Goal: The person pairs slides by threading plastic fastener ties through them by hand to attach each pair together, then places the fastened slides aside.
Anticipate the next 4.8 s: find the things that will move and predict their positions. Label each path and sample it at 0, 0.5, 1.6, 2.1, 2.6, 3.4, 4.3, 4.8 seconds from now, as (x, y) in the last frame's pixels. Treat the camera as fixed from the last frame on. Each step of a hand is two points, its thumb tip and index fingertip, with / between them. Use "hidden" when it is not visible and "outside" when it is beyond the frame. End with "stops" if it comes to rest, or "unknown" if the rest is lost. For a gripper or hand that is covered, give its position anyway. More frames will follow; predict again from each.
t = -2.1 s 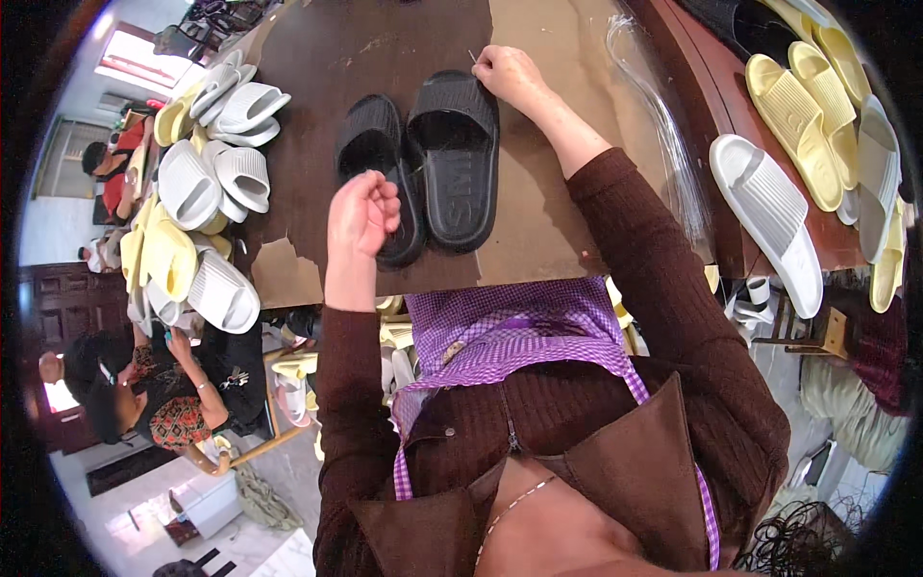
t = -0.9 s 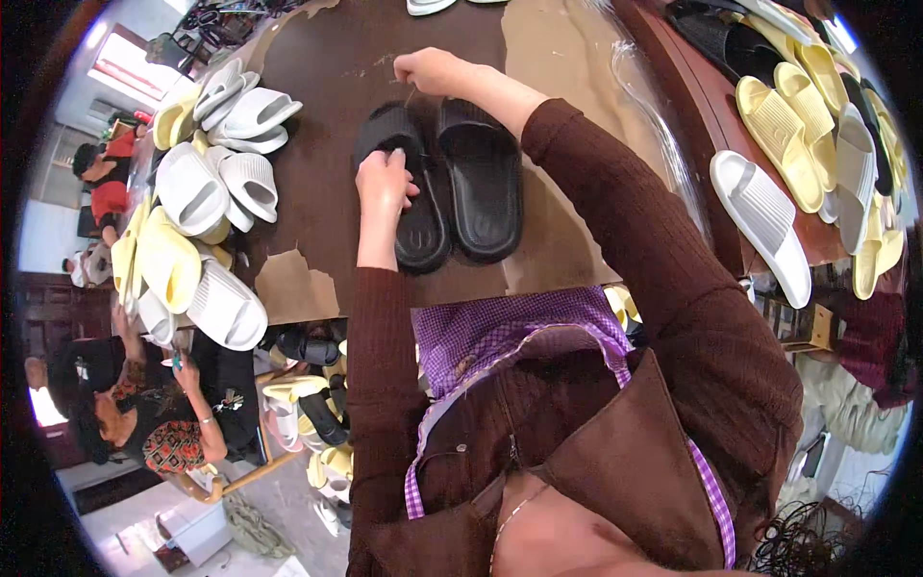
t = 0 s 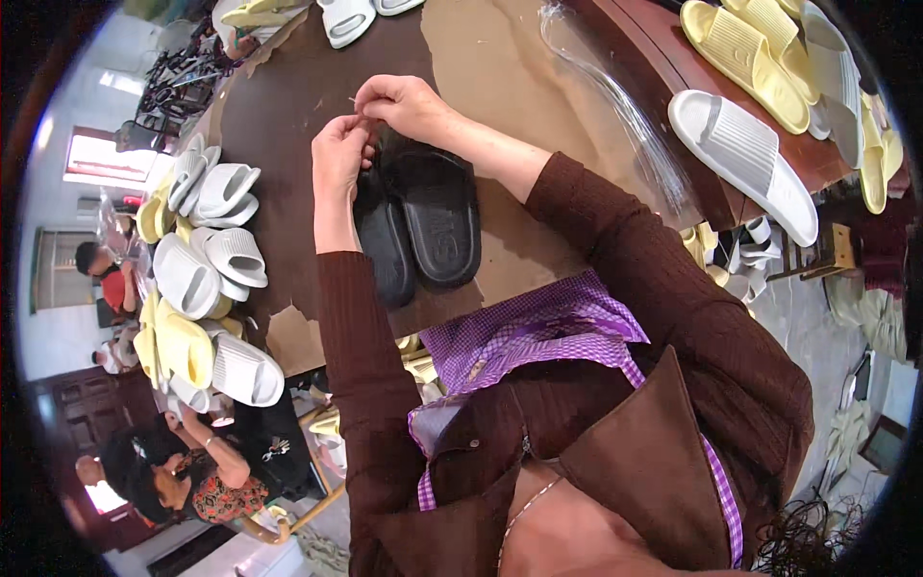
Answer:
black slide (left foot): (381, 228) (381, 228) (381, 228) (381, 228) (381, 228) (417, 166) (667, 4) (709, 20)
black slide (right foot): (436, 206) (436, 206) (436, 206) (436, 206) (436, 206) (468, 104) outside (748, 1)
clear plastic fastener tie: (361, 118) (369, 122) (370, 124) (370, 125) (377, 141) hidden hidden hidden
right hand: (367, 110)/(361, 104) (385, 121)/(380, 118) (386, 124)/(382, 123) (385, 124)/(380, 123) (383, 102)/(383, 96) (411, 125)/(417, 112) outside (847, 98)/(852, 83)

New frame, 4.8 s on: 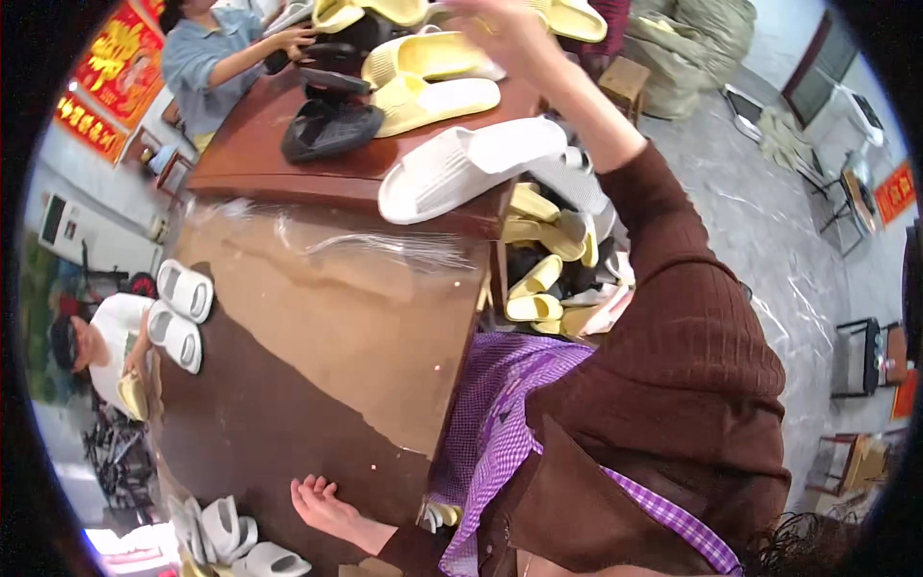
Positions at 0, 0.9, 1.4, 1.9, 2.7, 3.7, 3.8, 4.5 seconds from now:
yellow ribbed slide (left foot): hidden hidden hidden hidden outside (243, 458) (244, 453) (315, 488)
yellow ribbed slide (right foot): hidden hidden hidden hidden outside (317, 469) (318, 460) (378, 443)
left hand: (299, 484)/(293, 477) (309, 482)/(268, 446) (284, 563)/(199, 533) outside outside (331, 499)/(314, 500) (334, 489)/(316, 491) (285, 514)/(288, 499)
right hand: (450, 29)/(443, 11) (578, 299)/(580, 302) (508, 361)/(499, 362) (427, 456)/(422, 460) (432, 420)/(433, 427) (377, 473)/(344, 457) (373, 464)/(343, 447) (402, 404)/(381, 407)

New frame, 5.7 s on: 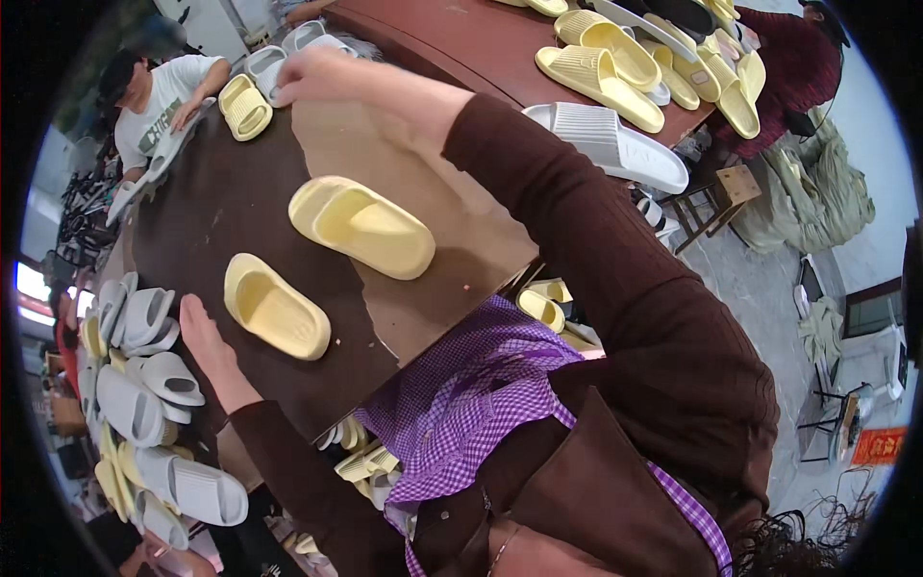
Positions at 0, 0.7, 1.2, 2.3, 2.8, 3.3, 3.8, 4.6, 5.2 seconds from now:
yellow ribbed slide (right foot): (362, 226) (357, 233) (325, 253) stops
clear plastic fastener tie: hidden hidden (403, 92) (319, 235) (221, 337) (234, 412) (294, 401) (338, 372) (312, 274)
bundle of clear plastic ties: hidden (423, 129) (421, 117) (455, 148) (436, 147) (472, 160) stops
left hand: (192, 299)/(190, 296) (337, 261)/(330, 242) (308, 282)/(300, 272) (306, 240)/(308, 232) (227, 308)/(232, 299) (237, 381)/(240, 371) (307, 386)/(308, 375) (339, 375)/(345, 367) (314, 283)/(319, 281)
right hand: (283, 108)/(285, 94) (417, 128)/(418, 127) (412, 86)/(414, 85) (332, 231)/(328, 222) (441, 155)/(436, 153) (386, 225)/(368, 209) (372, 329)/(363, 320) (387, 300)/(387, 293) (317, 239)/(316, 237)

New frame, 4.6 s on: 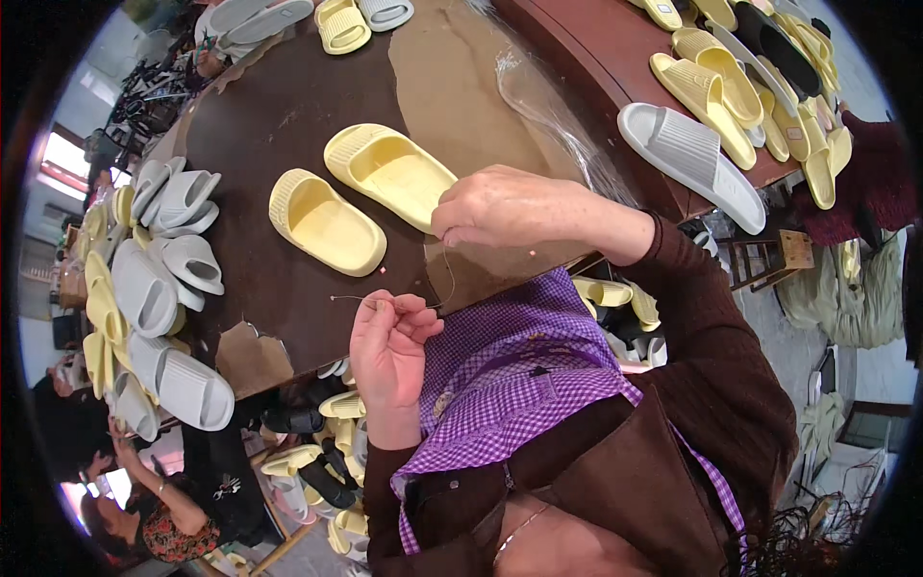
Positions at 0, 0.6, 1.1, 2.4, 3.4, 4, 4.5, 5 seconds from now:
yellow ribbed slide (left foot): (327, 222) (327, 222) (327, 222) (338, 223) (363, 206) (383, 197) stops
clear plastic fastener tie: (378, 300) (379, 195) (351, 115) (299, 157) (364, 99) (393, 91) (380, 112) (380, 124)
left hand: (378, 304)/(387, 297) (379, 204)/(384, 204) (345, 205)/(352, 204) (334, 188)/(333, 179) (343, 140)/(338, 128) (375, 121)/(378, 123) (365, 120)/(369, 121) (366, 123)/(375, 124)
right hand: (456, 242)/(456, 235) (396, 161)/(394, 160) (363, 123)/(374, 121) (318, 158)/(315, 160) (384, 109)/(384, 106) (410, 97)/(408, 97) (401, 112)/(398, 110) unknown

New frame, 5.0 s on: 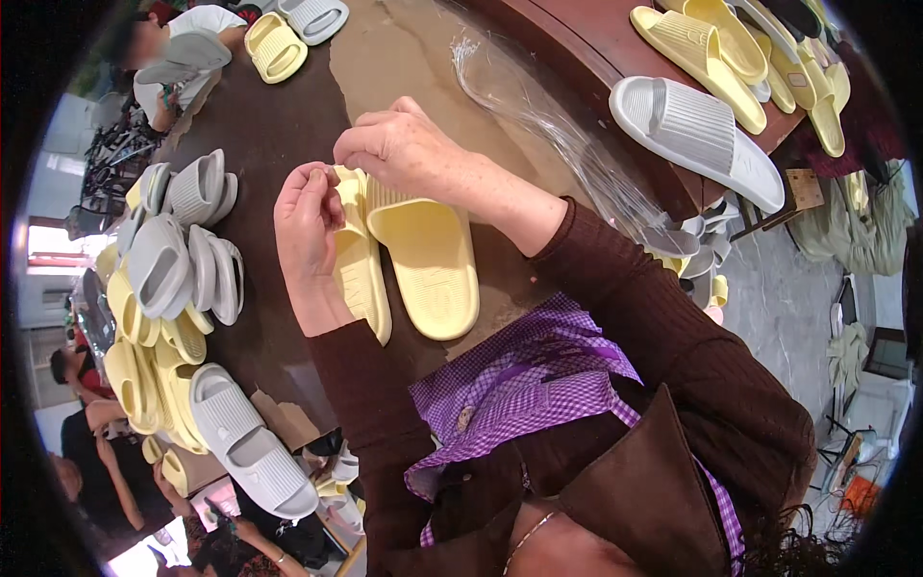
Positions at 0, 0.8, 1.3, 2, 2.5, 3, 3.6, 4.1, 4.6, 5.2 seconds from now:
left hand: (318, 169)/(328, 168) (321, 180)/(331, 178) (326, 180)/(337, 180) (328, 183)/(340, 184) (331, 184)/(343, 185) (330, 187)/(340, 192) (332, 188)/(342, 190) (330, 187)/(340, 191) (333, 187)/(344, 187) (323, 163)/(332, 154)

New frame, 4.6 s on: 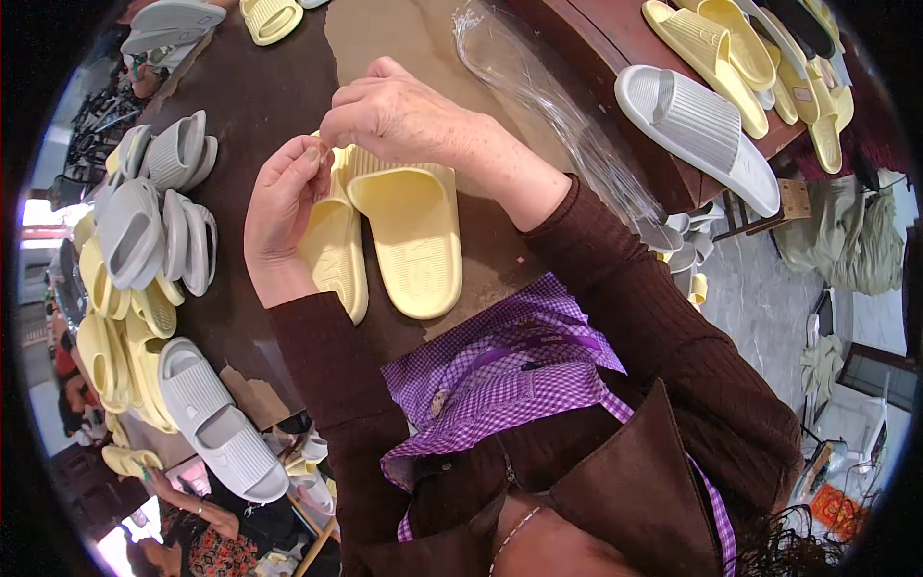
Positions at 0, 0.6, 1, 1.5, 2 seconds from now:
yellow ribbed slide (left foot): (332, 238) (332, 238) (332, 238) (336, 190) outside
yellow ribbed slide (right foot): (405, 232) (405, 232) (405, 232) (396, 132) outside
left hand: (314, 150)/(326, 151) (305, 124)/(316, 115) (255, 198)/(265, 199) (268, 180)/(281, 175) (255, 185)/(261, 176)
right hand: (347, 139)/(340, 144) (352, 109)/(345, 101) (369, 253)/(378, 240) (342, 146)/(356, 139) outside

